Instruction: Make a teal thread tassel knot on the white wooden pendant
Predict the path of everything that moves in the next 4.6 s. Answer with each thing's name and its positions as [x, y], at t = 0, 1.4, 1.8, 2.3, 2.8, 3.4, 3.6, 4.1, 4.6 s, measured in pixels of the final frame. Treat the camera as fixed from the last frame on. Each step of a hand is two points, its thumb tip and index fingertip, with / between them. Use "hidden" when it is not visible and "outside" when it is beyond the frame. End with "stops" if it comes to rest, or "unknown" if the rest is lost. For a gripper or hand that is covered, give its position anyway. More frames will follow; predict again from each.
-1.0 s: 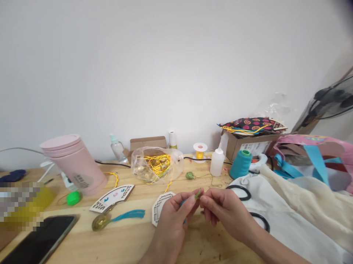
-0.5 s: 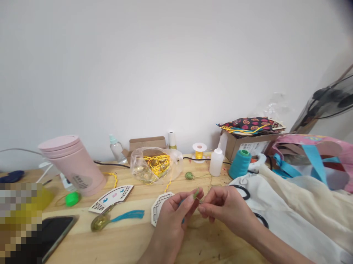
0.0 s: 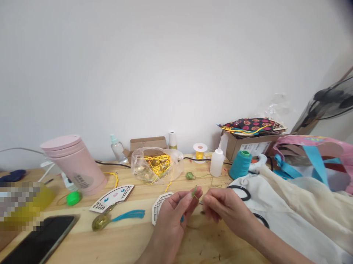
right hand: [201, 195]/[208, 217] [202, 208]/[211, 226] [196, 201]/[195, 213] [200, 205]/[201, 223] [196, 204]/[195, 212] [199, 203]/[198, 217] [200, 202]/[199, 216] [198, 201]/[199, 215] [200, 197]/[197, 214]

